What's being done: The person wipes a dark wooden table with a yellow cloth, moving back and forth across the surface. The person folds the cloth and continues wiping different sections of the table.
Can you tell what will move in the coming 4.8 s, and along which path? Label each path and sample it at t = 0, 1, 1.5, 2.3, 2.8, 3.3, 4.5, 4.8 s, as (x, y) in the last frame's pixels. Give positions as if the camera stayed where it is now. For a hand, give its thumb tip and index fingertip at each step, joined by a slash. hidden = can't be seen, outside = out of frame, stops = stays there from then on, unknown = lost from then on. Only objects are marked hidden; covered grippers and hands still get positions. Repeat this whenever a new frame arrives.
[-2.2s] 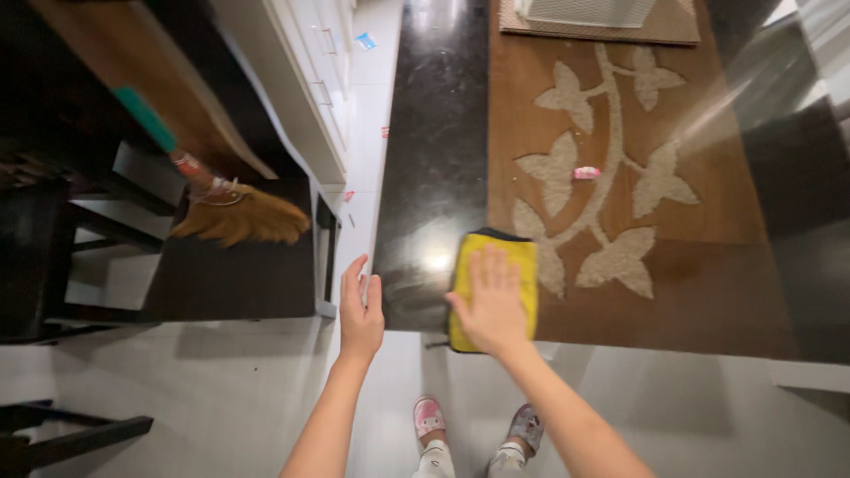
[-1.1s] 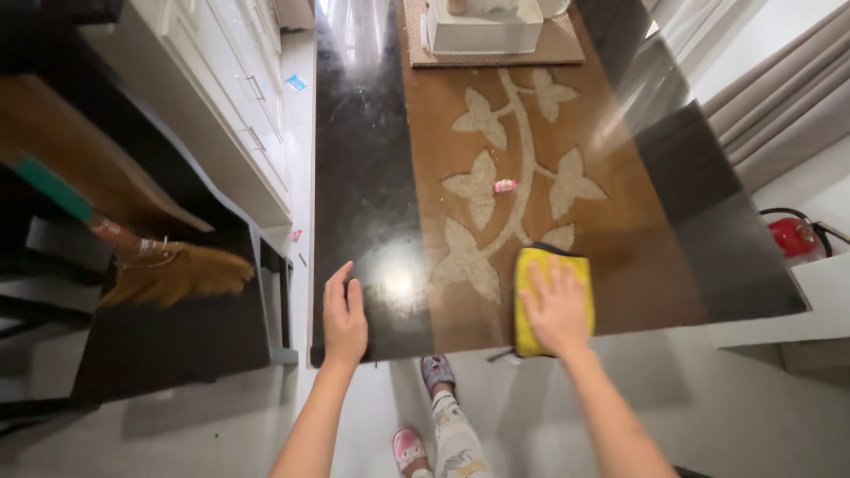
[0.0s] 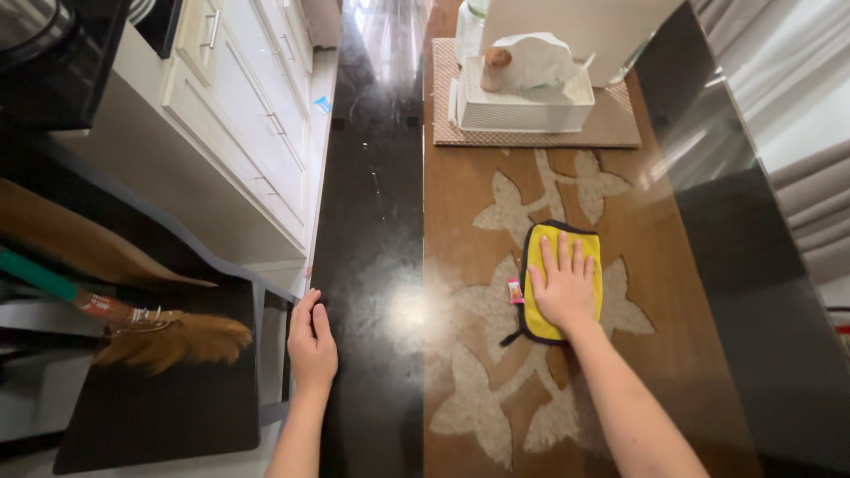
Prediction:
yellow cloth with black trim: (562, 281) (482, 288) (376, 322) (349, 353) (548, 302) (580, 290) (346, 334) (390, 355)
small pink candy wrapper: (515, 291) (432, 309) (320, 357) hidden hidden hidden hidden hidden
left hand: (318, 307)/(316, 291) (229, 330)/(268, 317) (182, 374)/(225, 354) (266, 346)/(287, 329) (311, 330)/(306, 311) (315, 329)/(307, 311) (309, 334)/(288, 313) (318, 339)/(298, 319)
right hand: (532, 269)/(546, 237) (452, 278)/(462, 245) (340, 317)/(347, 280) (321, 355)/(318, 317) (525, 287)/(538, 258) (554, 264)/(588, 249) (313, 354)/(304, 311) (359, 369)/(353, 326)

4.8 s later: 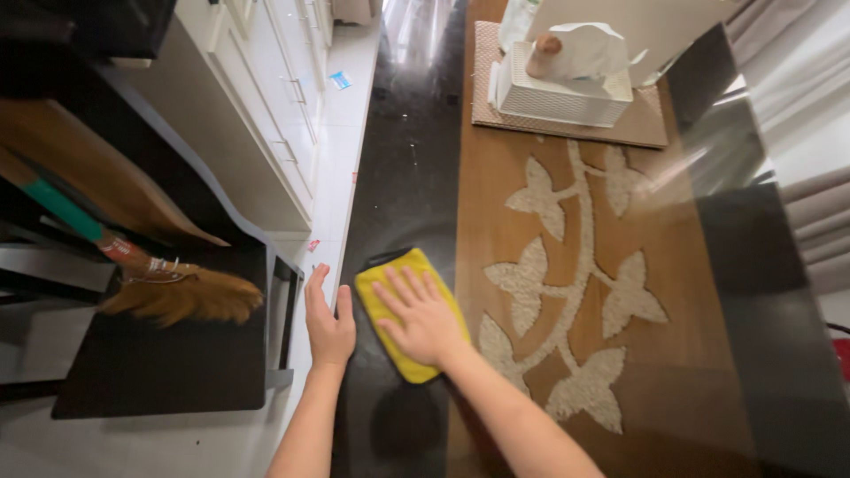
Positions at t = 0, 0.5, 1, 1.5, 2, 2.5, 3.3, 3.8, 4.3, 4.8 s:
yellow cloth with black trim: (412, 313) (553, 339) (499, 385) (358, 385) (341, 438) (478, 448) (618, 441) (373, 422) (339, 423) (366, 374)
left hand: (344, 289)/(325, 268) (329, 292)/(316, 272) (274, 357)/(274, 328) (202, 408)/(212, 375) (286, 409)/(284, 380) (332, 413)/(317, 387) (338, 423)/(313, 395) (293, 426)/(300, 393) (277, 417)/(300, 387) (279, 353)/(310, 349)
right hand: (380, 323)/(377, 282) (525, 329)/(537, 295) (469, 362)/(499, 332) (320, 374)/(342, 333) (296, 451)/(299, 401) (446, 470)/(442, 426) (590, 411)/(626, 390) (336, 404)/(366, 363) (305, 405)/(332, 362) (339, 347)/(377, 319)

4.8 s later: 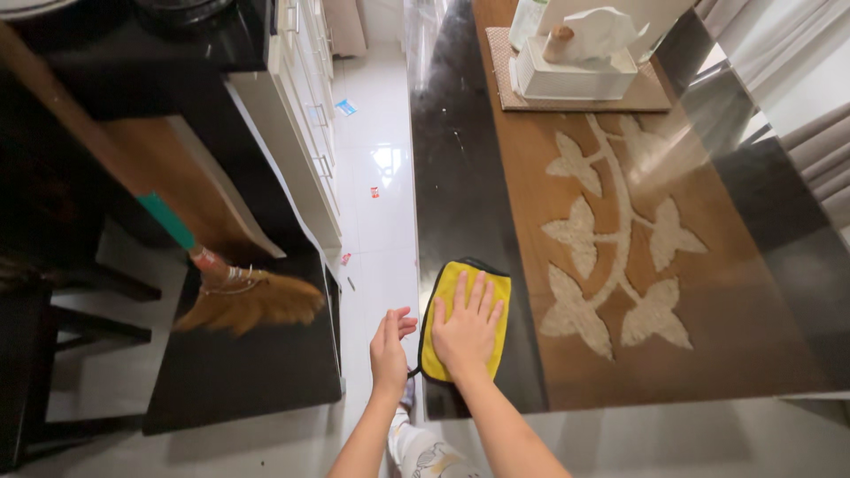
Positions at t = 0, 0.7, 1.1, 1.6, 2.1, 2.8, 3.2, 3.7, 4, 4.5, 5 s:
yellow cloth with black trim: (466, 320) (475, 225) (478, 178) (458, 134) (455, 107) (437, 136) (440, 177) (434, 239) (412, 272) (449, 318) (461, 276)
left hand: (388, 315)/(409, 312) (412, 210)/(414, 204) (424, 164)/(418, 152) (411, 152)/(404, 142) (410, 149)/(403, 144) (407, 169)/(397, 160) (394, 175)/(390, 169) (384, 200)/(385, 190) (372, 214)/(375, 202) (370, 226)/(376, 212) (372, 212)/(379, 204)
right hand: (439, 302)/(467, 273) (456, 204)/(490, 190) (454, 153)/(498, 151) (433, 112)/(471, 106) (432, 96)/(445, 76) (412, 141)/(409, 115) (410, 181)/(407, 156) (423, 240)/(409, 212) (422, 260)/(414, 239) (468, 308)/(479, 296) (437, 259)/(480, 257)

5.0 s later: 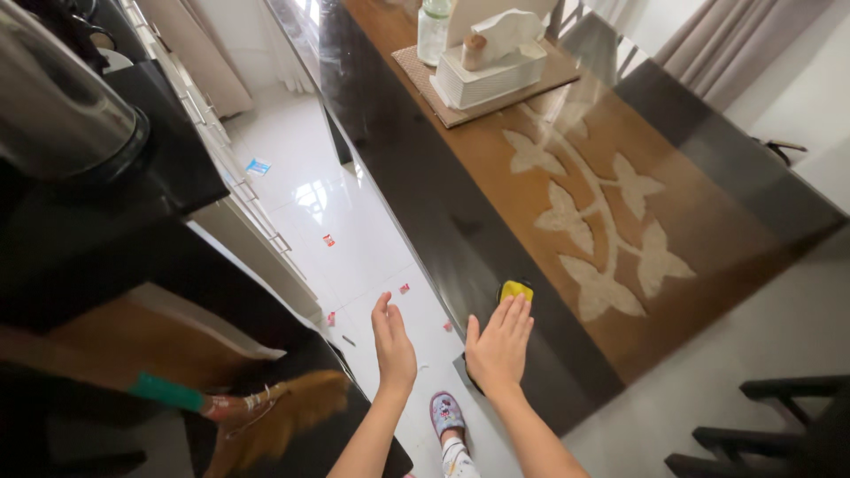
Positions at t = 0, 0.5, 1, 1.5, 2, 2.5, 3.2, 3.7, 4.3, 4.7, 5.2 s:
yellow cloth with black trim: (505, 325) (457, 237) (416, 175) (385, 147) (381, 159) (406, 202) (460, 283) (470, 340) (537, 439) (560, 446) (642, 389)
left hand: (392, 308)/(389, 291) (385, 254)/(386, 245) (360, 235)/(362, 230) (341, 250)/(344, 246) (322, 276)/(319, 268) (341, 283)/(341, 271) (370, 320)/(373, 302) (406, 343)/(409, 323) (514, 388)/(497, 364) (560, 415)/(536, 392) (562, 428)/(537, 400)
right hand: (472, 318)/(514, 297) (429, 232)/(467, 211) (382, 175)/(418, 152) (355, 172)/(380, 123) (362, 177)/(363, 139) (390, 215)/(386, 182) (440, 287)/(432, 258) (464, 342)/(445, 320) (521, 436)/(507, 414) (574, 470)/(552, 445) (668, 416)/(633, 384)

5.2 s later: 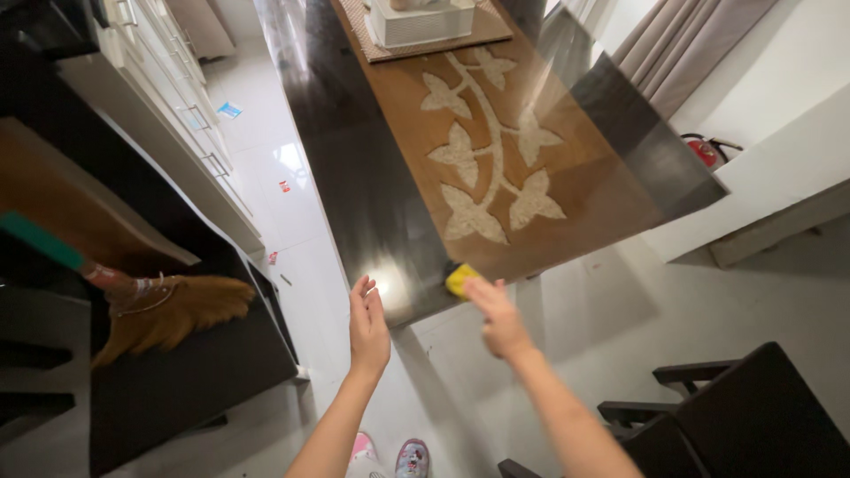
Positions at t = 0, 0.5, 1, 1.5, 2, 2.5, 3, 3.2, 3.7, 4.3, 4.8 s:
yellow cloth with black trim: (475, 295) (528, 262) (410, 276) (371, 298) (405, 263) (537, 217) (561, 211) (521, 208) (375, 227) (472, 183) (604, 208)
left hand: (374, 296)/(367, 278) (319, 289)/(319, 275) (312, 281)/(313, 266) (328, 276)/(323, 264) (362, 260)/(341, 246) (380, 257)/(345, 245) stops
right hand: (495, 323)/(466, 287) (519, 252)/(522, 232) (376, 292)/(395, 253) (358, 311)/(339, 285) (413, 273)/(386, 249) (541, 221)/(526, 197) (555, 209)/(556, 188) (507, 205)/(518, 186) (357, 237)/(356, 211) (462, 188)/(466, 165) (588, 206)/(605, 189)

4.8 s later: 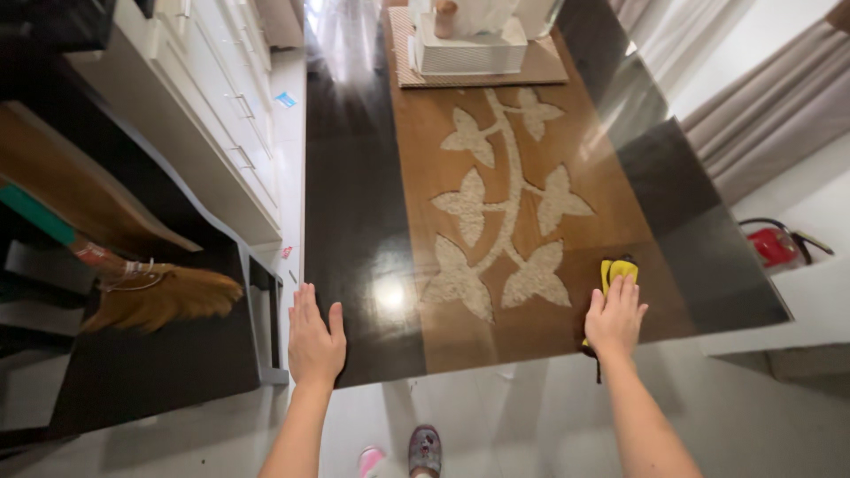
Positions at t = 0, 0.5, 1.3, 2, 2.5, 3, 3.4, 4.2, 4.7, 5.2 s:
yellow cloth with black trim: (614, 299) (541, 310) (374, 341) (549, 297) (648, 280) (743, 298) (735, 311) (616, 284) (744, 277) (757, 316)
left hand: (337, 306)/(309, 286) (333, 311)/(308, 291) (329, 310)/(308, 290) (341, 302)/(307, 281) (507, 258)/(479, 229) (589, 289)/(567, 259) (599, 285)/(576, 257) stops
right hand: (595, 292)/(620, 276) (504, 305)/(547, 292) (357, 362)/(356, 326) (535, 312)/(543, 279) (635, 290)/(644, 260) (724, 294)/(745, 272) (697, 300)/(746, 294) (605, 292)/(611, 263) (728, 267)/(749, 249) (750, 295)/(789, 291)

